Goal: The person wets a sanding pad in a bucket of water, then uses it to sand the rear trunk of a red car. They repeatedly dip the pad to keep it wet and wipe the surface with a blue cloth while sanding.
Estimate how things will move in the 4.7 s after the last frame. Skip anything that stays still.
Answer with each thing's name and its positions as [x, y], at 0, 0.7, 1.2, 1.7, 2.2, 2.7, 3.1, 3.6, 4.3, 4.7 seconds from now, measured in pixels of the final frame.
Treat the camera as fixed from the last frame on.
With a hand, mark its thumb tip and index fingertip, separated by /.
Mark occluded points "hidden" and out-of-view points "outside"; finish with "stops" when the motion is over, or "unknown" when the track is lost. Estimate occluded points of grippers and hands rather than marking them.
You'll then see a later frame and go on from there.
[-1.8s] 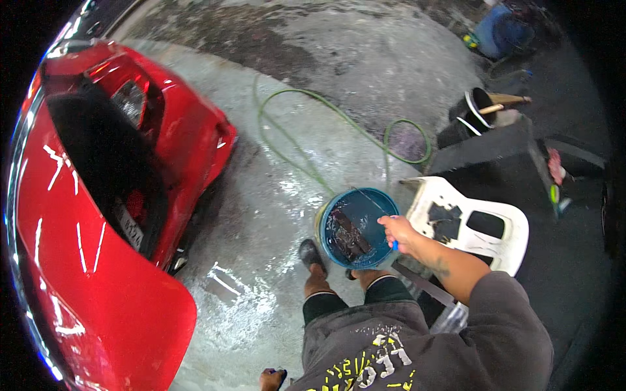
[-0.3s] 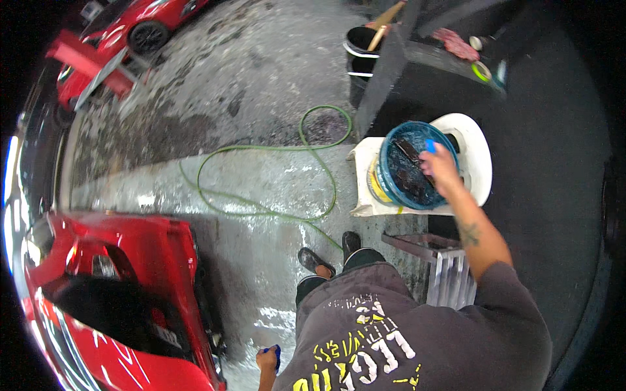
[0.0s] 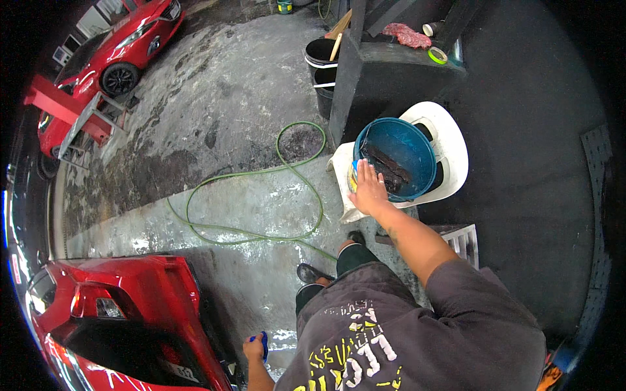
blue cloth: [262, 345] [304, 383] outside [295, 316] [344, 204] [386, 175] [379, 154] [389, 152] hidden hidden
yellow-backed 2000-grit sandpaper: hidden hidden hidden hidden [405, 169] [415, 159] [427, 151] [420, 147] [394, 150] [399, 158]
left hand: [261, 334]/[254, 338] [303, 373]/[293, 380] [311, 381]/[298, 390] [298, 306]/[283, 308] [340, 184]/[333, 184] [380, 163]/[378, 160] [381, 153]/[372, 145] [419, 158]/[413, 155] [379, 143]/[383, 142] [393, 153]/[386, 145]
right hand: [350, 194]/[363, 162] [374, 183]/[376, 177] [381, 199]/[384, 193] [379, 203]/[378, 201] [403, 156]/[392, 170] [423, 133]/[400, 140] [438, 130]/[415, 130] [438, 135]/[418, 128] [421, 145]/[406, 148] [411, 155]/[408, 156]

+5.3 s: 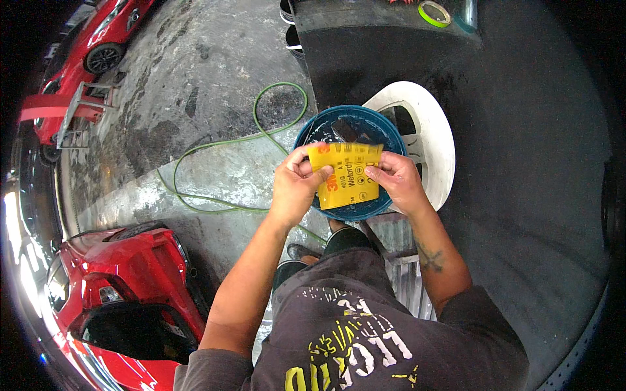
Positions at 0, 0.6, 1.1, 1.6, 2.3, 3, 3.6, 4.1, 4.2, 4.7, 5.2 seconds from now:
yellow-backed 2000-grit sandpaper: [346, 175] [347, 169] [322, 159] [343, 163] [346, 159] [350, 164] [353, 146] [343, 149] [341, 150] [306, 167] [238, 241]
yellow-backed 2000-grit sandpaper: hidden [370, 146] [425, 150] hidden hidden hidden hidden hidden hidden hidden hidden
left hand: [329, 167]/[327, 151] [332, 170]/[332, 158] [306, 152]/[310, 140] [309, 149]/[330, 140] [340, 159]/[338, 155] [341, 158]/[343, 158] [342, 144]/[348, 146] [328, 149]/[337, 149] [324, 151]/[334, 151] [284, 175]/[296, 167] [221, 249]/[229, 235]
right hand: [365, 171]/[361, 160] [369, 161]/[363, 155] [434, 150]/[427, 134] [357, 155]/[352, 143] [354, 158]/[357, 156] [359, 163]/[358, 160] [367, 148]/[368, 145] [359, 148]/[360, 147] [357, 149]/[358, 149] [325, 156]/[325, 160] [252, 233]/[254, 231]

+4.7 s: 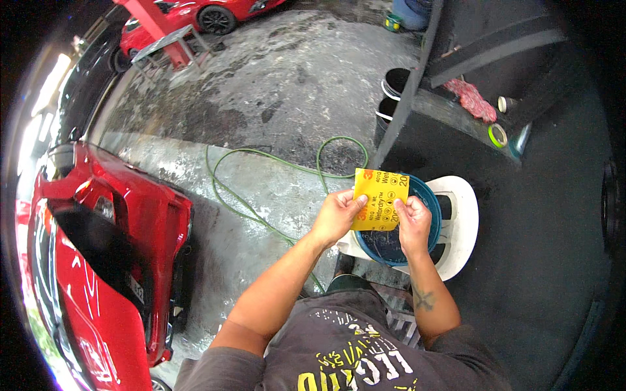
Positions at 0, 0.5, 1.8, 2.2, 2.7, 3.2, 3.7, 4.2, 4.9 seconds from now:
yellow-backed 2000-grit sandpaper: [379, 200] [312, 223] [68, 254] hidden hidden hidden hidden hidden hidden
left hand: [365, 197]/[372, 197] [294, 222]/[306, 215] [62, 257]/[59, 249] [45, 285]/[47, 289] [139, 219]/[137, 216] [381, 212]/[370, 196] [371, 206]/[358, 195] [370, 202]/[372, 215] [399, 211]/[383, 205]
right hand: [396, 200]/[393, 203] [329, 222]/[332, 222] [193, 259]/[189, 247] [284, 255]/[285, 250] [404, 245]/[403, 240] [382, 232]/[396, 219] [382, 240]/[384, 241] [365, 243]/[368, 246] [364, 247]/[370, 247]

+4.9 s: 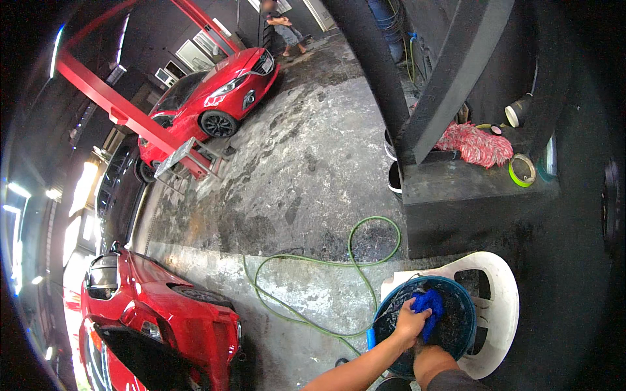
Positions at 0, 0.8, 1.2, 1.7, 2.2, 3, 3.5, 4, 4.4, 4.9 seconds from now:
blue cloth: [427, 309] [422, 299] [415, 307] hidden hidden hidden hidden hidden hidden hidden
gray and yellow sandpaper sheet: hidden [410, 357] [436, 322] [428, 313] [419, 316] [421, 313] [440, 293] stops
gray and yellow sandpaper sheet: hidden hidden [442, 342] [445, 338] [461, 331] [464, 334] [452, 344] [446, 344] [447, 345] [389, 336]
left hand: [431, 308]/[416, 301] [420, 314]/[415, 288] [425, 320]/[428, 309] [416, 318]/[420, 316] [398, 301]/[408, 301] [415, 320]/[412, 302] [438, 353]/[442, 323] [418, 326]/[429, 328] [427, 351]/[436, 336] [375, 336]/[373, 321]
right hand: [409, 338]/[418, 335] [408, 342]/[414, 350] [468, 311]/[435, 320] [470, 322]/[445, 321] [474, 321]/[466, 316] [484, 319]/[463, 313] [461, 326]/[454, 321] [465, 331]/[449, 328] [466, 328]/[444, 326] [453, 306]/[449, 308]

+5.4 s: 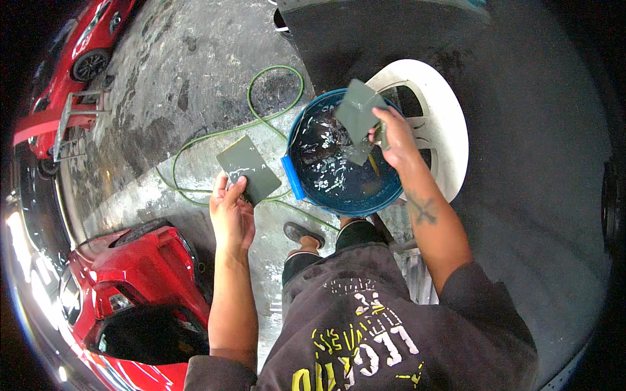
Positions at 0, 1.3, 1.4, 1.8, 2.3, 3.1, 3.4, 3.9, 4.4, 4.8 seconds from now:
gray and yellow sandpaper sheet: [359, 109] [365, 153] [378, 153] [372, 142] [352, 132] [413, 160] [414, 152] [272, 149] [261, 192] [313, 207]
gray and yellow sandpaper sheet: [248, 170] [301, 140] [312, 139] [364, 180] [364, 180] [364, 180] [364, 180] [364, 180] [369, 149] [360, 158]
gray and yellow sandpaper sheet: hidden hidden hidden hidden hidden [331, 137] [344, 128] stops
left hand: [240, 180]/[232, 167] [297, 140]/[275, 122] [307, 144]/[287, 118] [344, 147]/[344, 131] [328, 129]/[333, 128] [307, 133]/[314, 122] [320, 131]/[309, 117] [250, 144]/[255, 136] [252, 156]/[260, 176] [330, 159]/[335, 155]
right hand: [375, 108]/[370, 106] [366, 144]/[364, 142] [384, 150]/[377, 145] [384, 157]/[368, 144] [379, 141]/[369, 136] [437, 129]/[382, 113] [425, 131]/[392, 104] [376, 162]/[377, 155] [385, 144]/[376, 142] [394, 146]/[372, 135]

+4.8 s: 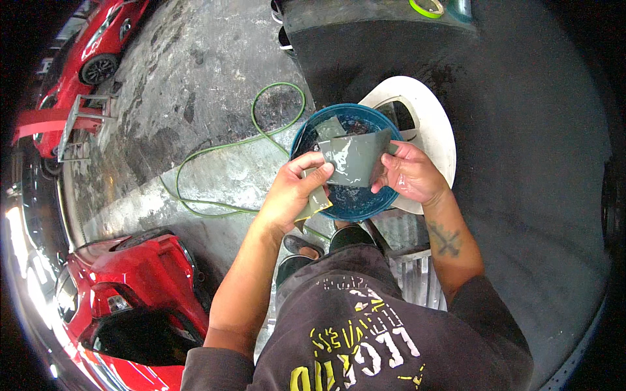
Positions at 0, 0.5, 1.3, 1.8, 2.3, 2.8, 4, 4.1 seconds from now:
gray and yellow sandpaper sheet: [313, 203] [321, 197] [314, 207] [322, 227] [290, 216] [297, 198] [338, 201] [336, 198]
gray and yellow sandpaper sheet: [353, 159] [360, 158] [390, 164] [345, 198] [303, 184] [310, 166] [365, 172] [361, 170]
gray and yellow sandpaper sheet: hidden hidden hidden [362, 174] [354, 178] [376, 145] [394, 167] [400, 167]
left hand: [329, 165]/[334, 163] [330, 158]/[326, 148] [327, 170]/[328, 167] [336, 208]/[335, 189] [284, 181]/[282, 170] [293, 161]/[288, 145] [355, 167]/[359, 160] [346, 160]/[350, 156]
right hand: [385, 154]/[366, 145] [385, 156]/[365, 150] [413, 167]/[396, 153] [365, 223]/[347, 209] [359, 176]/[373, 158] [396, 153]/[393, 135] [394, 168]/[394, 156] [400, 166]/[399, 155]

